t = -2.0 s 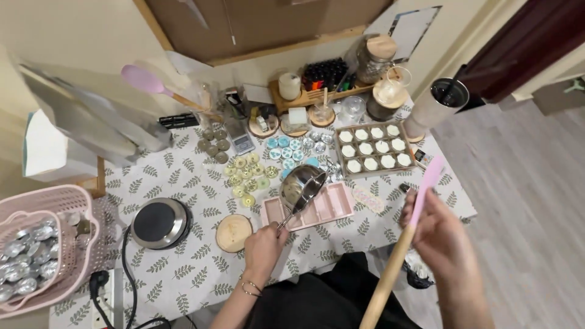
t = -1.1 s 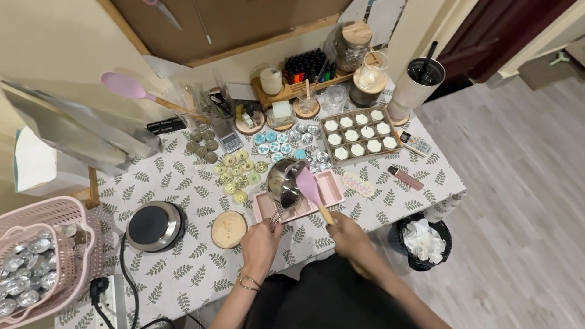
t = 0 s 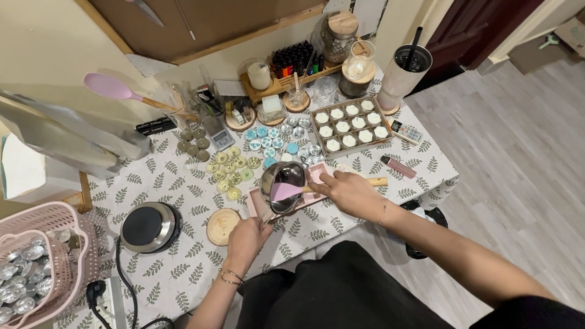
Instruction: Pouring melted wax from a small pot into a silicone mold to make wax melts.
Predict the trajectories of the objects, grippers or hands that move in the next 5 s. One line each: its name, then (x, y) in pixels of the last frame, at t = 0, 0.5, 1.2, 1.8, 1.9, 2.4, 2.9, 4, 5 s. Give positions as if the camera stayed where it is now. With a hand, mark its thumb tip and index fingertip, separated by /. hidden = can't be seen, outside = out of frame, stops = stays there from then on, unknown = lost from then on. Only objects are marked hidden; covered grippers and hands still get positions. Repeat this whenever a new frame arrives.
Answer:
pink silicone spatula with wooden handle: (322, 187) (320, 170) (327, 173) (330, 171) (329, 170) (336, 175) (338, 182) (331, 176) (330, 176)
right hand: (334, 194)/(311, 183) (326, 178)/(308, 168) (333, 182)/(317, 169) (333, 179)/(316, 164) (334, 179)/(318, 164) (339, 179)/(332, 168) (346, 187)/(335, 177) (331, 187)/(315, 171) (333, 187)/(318, 172)

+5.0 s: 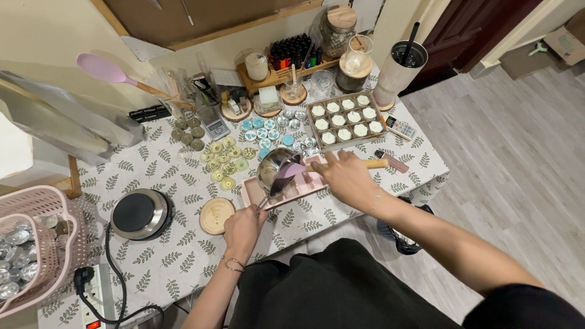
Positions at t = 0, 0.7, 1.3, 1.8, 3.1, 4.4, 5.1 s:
pink silicone spatula with wooden handle: (325, 167) (334, 183) (337, 174) (337, 181) (316, 163) (325, 167) (329, 169)
right hand: (328, 178)/(314, 163) (347, 192)/(327, 174) (345, 179)/(335, 167) (346, 187)/(335, 175) (320, 170)/(304, 162) (332, 177)/(316, 167) (342, 178)/(320, 169)

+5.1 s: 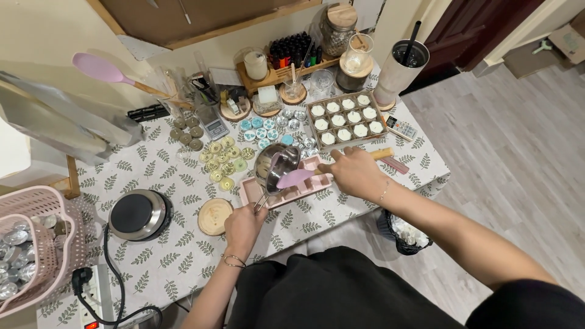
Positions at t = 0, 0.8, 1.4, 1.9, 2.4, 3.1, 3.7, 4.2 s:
small steel melting pot: (276, 167) (271, 168) (272, 167) (269, 168) (263, 166) (264, 166) (255, 166) (255, 166)
pink silicone spatula with wooden handle: (327, 168) (348, 180) (340, 188) (341, 193) (341, 192) (344, 183) (349, 187) (348, 198)
left hand: (265, 208)/(255, 214) (265, 209)/(256, 216) (267, 209)/(258, 216) (264, 210)/(256, 217) (262, 208)/(254, 215) (262, 208)/(253, 217) (257, 208)/(251, 226) (257, 209)/(250, 227)
right hand: (341, 177)/(318, 168) (361, 188)/(346, 176) (351, 197)/(336, 184) (353, 201)/(340, 189) (353, 201)/(339, 188) (357, 189)/(339, 180) (364, 197)/(350, 182) (357, 203)/(348, 193)

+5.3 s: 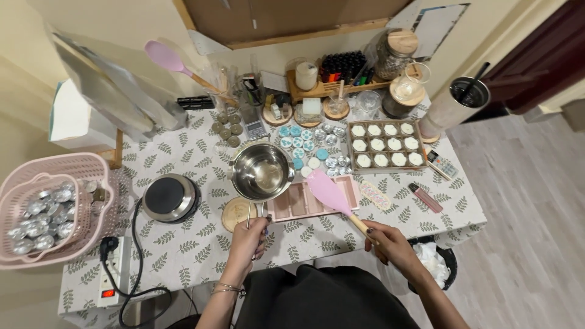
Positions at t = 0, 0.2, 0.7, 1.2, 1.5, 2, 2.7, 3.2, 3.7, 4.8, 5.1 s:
small steel melting pot: (262, 173) (245, 176) (212, 199) (237, 201) (233, 203) (226, 204) stops
pink silicone spatula with wooden handle: (357, 222) (348, 217) (327, 203) (309, 205) (298, 211) (276, 219) (345, 210) (367, 198) (326, 221) (225, 273) (222, 278)
left hand: (266, 221)/(261, 232) (254, 223)/(252, 234) (225, 245)/(225, 256) (244, 240)/(246, 251) (242, 252)/(222, 247) (282, 236)/(285, 219) (298, 243)/(296, 225) (309, 234)/(313, 229) (322, 232)/(324, 219) (224, 266)/(239, 268) (220, 268)/(234, 265)
right hand: (372, 233)/(360, 221) (363, 226)/(351, 217) (339, 212)/(327, 202) (319, 217)/(311, 207) (309, 222)/(301, 222) (291, 229)/(284, 233) (357, 224)/(352, 211) (374, 207)/(370, 197) (339, 222)/(330, 229) (349, 125)/(348, 128) (334, 104)/(332, 92)

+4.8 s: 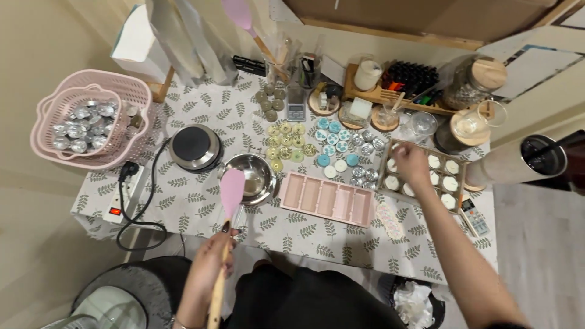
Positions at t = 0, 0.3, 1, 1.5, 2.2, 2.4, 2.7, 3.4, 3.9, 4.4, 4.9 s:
pink silicone spatula with wooden handle: (225, 241) (221, 244) (219, 236) (210, 228) stops
small metal spoon: hidden (394, 114) (295, 183) (254, 180) (260, 176) (262, 175) (253, 181) (265, 180) (257, 184) stops
left hand: (227, 234)/(238, 242) (222, 235)/(235, 237) (222, 232)/(233, 235) (213, 226)/(223, 224) (210, 224)/(221, 226) (210, 223)/(221, 224) (211, 224)/(219, 226) (209, 226)/(217, 228) (212, 226)/(216, 224) (212, 227)/(214, 223) (210, 224)/(219, 227)
right hand: (399, 149)/(396, 151) (391, 122)/(394, 109) (304, 196)/(301, 182) (262, 191)/(259, 184) (269, 186)/(267, 180) (270, 186)/(269, 180) (261, 192)/(259, 185) (272, 191)/(270, 184) (262, 197)/(260, 189) (261, 201)/(261, 196) (264, 201)/(265, 194)

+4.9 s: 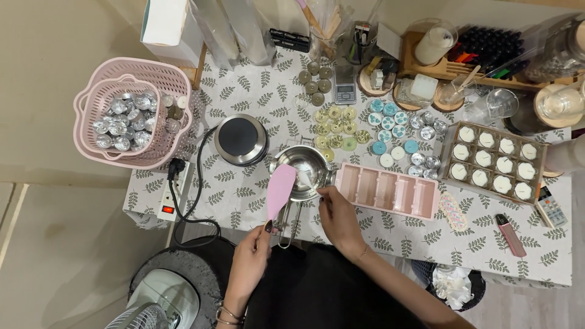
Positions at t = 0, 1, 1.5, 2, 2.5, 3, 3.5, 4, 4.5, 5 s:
pink silicone spatula with wooden handle: (265, 232) (266, 233) (267, 236) (268, 236) (268, 234) (263, 235) (264, 243) (272, 243) stops
left hand: (268, 229)/(275, 229) (267, 231)/(278, 235) (269, 233)/(278, 235) (271, 235)/(279, 237) (272, 232)/(279, 235) (264, 234)/(274, 239) (259, 242)/(274, 248) (264, 242)/(278, 249) stops
right hand: (322, 202)/(321, 194) (327, 194)/(323, 185) (330, 193)/(325, 185) (327, 192)/(322, 185) (324, 197)/(322, 190) (334, 191)/(330, 185) (334, 196)/(332, 187) (320, 201)/(311, 190) (319, 198)/(308, 189) (324, 192)/(316, 183)

